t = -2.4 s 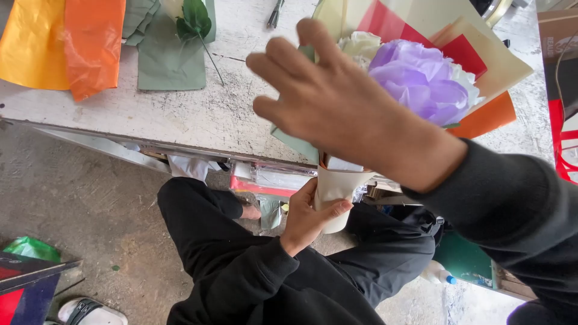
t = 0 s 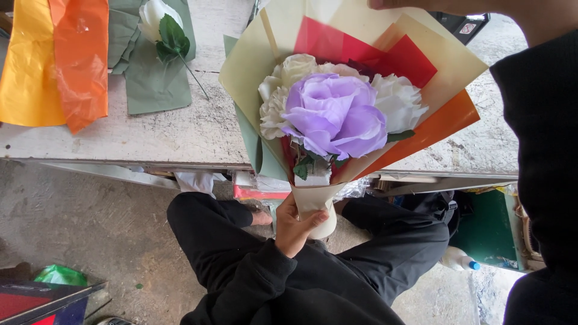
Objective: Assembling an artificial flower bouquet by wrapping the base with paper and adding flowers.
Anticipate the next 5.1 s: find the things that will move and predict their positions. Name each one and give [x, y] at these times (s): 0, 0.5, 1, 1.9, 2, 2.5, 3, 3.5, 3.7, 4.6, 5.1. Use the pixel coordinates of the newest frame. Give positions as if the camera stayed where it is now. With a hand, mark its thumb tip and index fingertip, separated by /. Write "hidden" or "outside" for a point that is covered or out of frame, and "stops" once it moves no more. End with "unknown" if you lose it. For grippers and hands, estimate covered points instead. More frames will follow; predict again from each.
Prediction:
left hand: [329, 214]/[317, 194] [330, 216]/[317, 195] [329, 216]/[318, 197] [326, 214]/[317, 196] [326, 214]/[317, 196] [326, 214]/[317, 195] [325, 214]/[316, 196] [325, 215]/[317, 197] [324, 215]/[316, 197] [320, 212]/[308, 196] [312, 209]/[292, 188]

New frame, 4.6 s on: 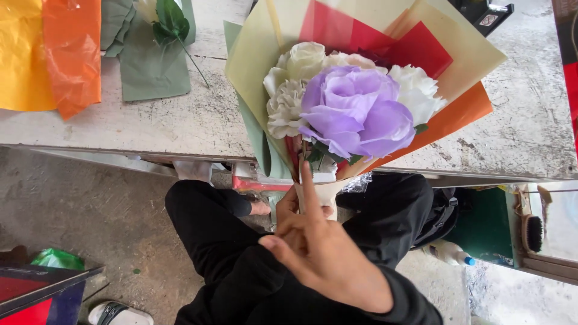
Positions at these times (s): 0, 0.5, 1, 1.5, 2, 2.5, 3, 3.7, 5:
paper-wrapped flower bouquet: [354, 104] [345, 106] [347, 104] [344, 106] [346, 107] [345, 100] [344, 106] [346, 103] [348, 86]
left hand: [324, 209]/[312, 191] [316, 204]/[295, 181] [315, 208]/[280, 176] [320, 217]/[267, 172] [327, 211]/[312, 183] [283, 204]/[286, 176] [332, 208]/[319, 190] [333, 205]/[320, 196] [306, 162]/[317, 185]
right hand: [265, 244]/[308, 165] [228, 222]/[276, 155] [222, 220]/[274, 157] [217, 211]/[273, 152] [214, 207]/[268, 150] [215, 208]/[265, 146] [352, 175]/[356, 167] [349, 167]/[348, 164] [356, 174]/[349, 177]

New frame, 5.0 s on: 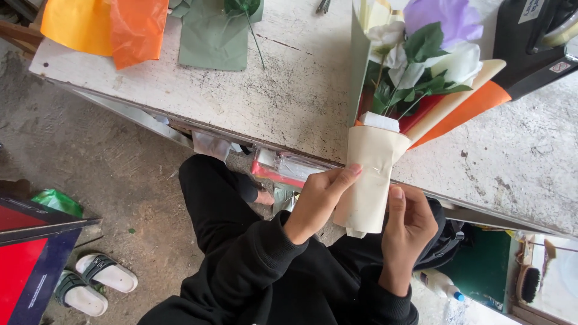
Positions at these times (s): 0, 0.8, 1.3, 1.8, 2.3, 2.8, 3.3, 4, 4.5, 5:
white artificial rose with stem: [242, 7] [242, 7] [242, 7] [242, 7] [265, 22] [279, 29] [307, 43] [350, 194] [371, 181] [374, 178]
green wrapping paper sheet: [214, 34] [211, 35] [218, 63] [228, 74] stops
left hand: [357, 166]/[357, 190] [231, 90]/[226, 72] [246, 124]/[235, 103] [256, 140]/[248, 119] [239, 36]/[270, 35] unknown
right hand: [398, 189]/[389, 190] [458, 157]/[448, 158] [456, 160]/[445, 162] [456, 161]/[446, 163] [458, 160]/[448, 162] [458, 160]/[448, 163] [461, 161]/[449, 164] [385, 198]/[403, 178] [406, 186]/[408, 188] [438, 201]/[432, 202]

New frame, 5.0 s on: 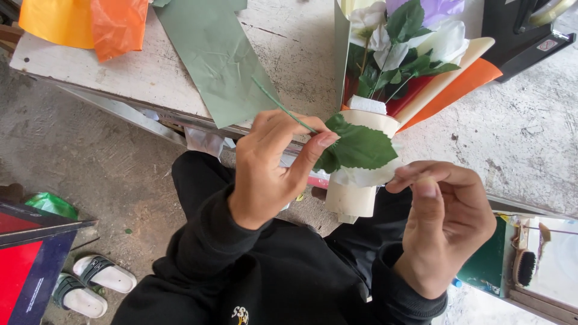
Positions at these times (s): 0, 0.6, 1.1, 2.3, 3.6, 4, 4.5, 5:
white artificial rose with stem: [354, 152] [278, 120] [255, 136] [259, 148] [239, 151] [237, 154] [249, 149] [286, 126]
left hand: [328, 134]/[323, 137] [241, 112]/[239, 119] [226, 129]/[226, 136] [234, 138]/[235, 145] [217, 145]/[214, 148] [215, 149]/[213, 151] [224, 146]/[223, 148] [246, 128]/[254, 137]
right hand: [424, 177]/[419, 179] [471, 231]/[477, 240] [434, 225]/[455, 209] [413, 242]/[420, 237] [314, 222]/[312, 213] [310, 219]/[317, 211] [309, 223]/[319, 212] [314, 215]/[318, 208]

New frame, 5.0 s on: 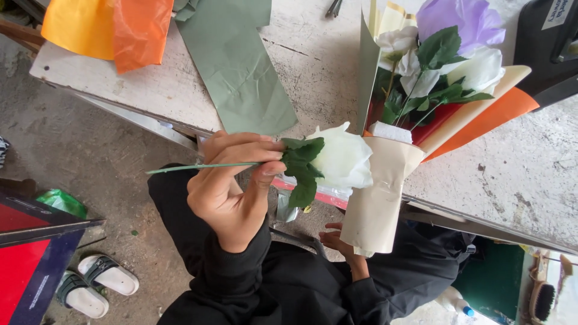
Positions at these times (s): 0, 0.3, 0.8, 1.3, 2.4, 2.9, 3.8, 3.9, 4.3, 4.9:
white artificial rose with stem: [316, 162] [332, 178] [329, 182] [333, 183] [344, 205] [342, 209] [343, 210] [346, 211] [355, 211] [413, 253]
left hand: [270, 158]/[276, 166] [293, 175]/[296, 180] [292, 183]/[296, 189] [304, 191]/[303, 187] [304, 204]/[303, 200] [300, 202]/[300, 202] [301, 210]/[304, 207] [304, 215]/[305, 210] [305, 228]/[301, 225] [345, 271]/[347, 255]
right hand: [324, 232]/[328, 224] [324, 233]/[327, 223] [328, 232]/[331, 223] [333, 295]/[327, 289] [379, 264]/[407, 239] [362, 247]/[370, 229] [402, 266]/[406, 250] [394, 274]/[403, 261] [314, 297]/[306, 262] [378, 270]/[399, 217]

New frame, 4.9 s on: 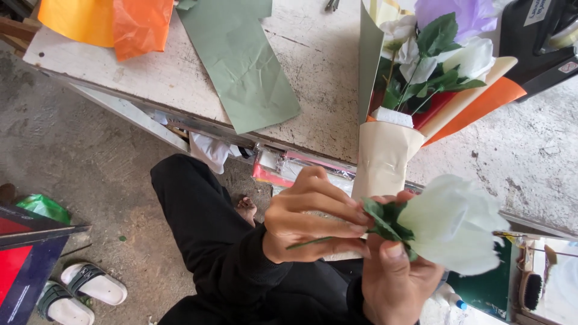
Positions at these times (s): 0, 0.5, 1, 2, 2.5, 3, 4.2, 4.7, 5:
paper-wrapped flower bouquet: [414, 90] [414, 90] [414, 90] [414, 90] [414, 90] [414, 90] [412, 131] [439, 137] [438, 142]
white artificial rose with stem: [424, 226] [449, 192] [431, 168] [470, 227] [531, 255] [567, 286] [571, 282] [573, 259] [551, 234]
left hand: [360, 247]/[361, 230] [362, 225]/[373, 212] [356, 212]/[371, 204] [372, 248]/[396, 244] [411, 282]/[408, 253] [395, 135]/[338, 94] [381, 190]/[373, 192] [368, 212]/[372, 179] [363, 216]/[369, 185]
right hand: [390, 245]/[406, 197] [403, 211]/[437, 178] [436, 216]/[436, 169] [402, 239]/[401, 230] [441, 266]/[426, 258] [491, 295]/[474, 279] [497, 286]/[493, 268] [483, 239]/[495, 219] [471, 214]/[465, 206]

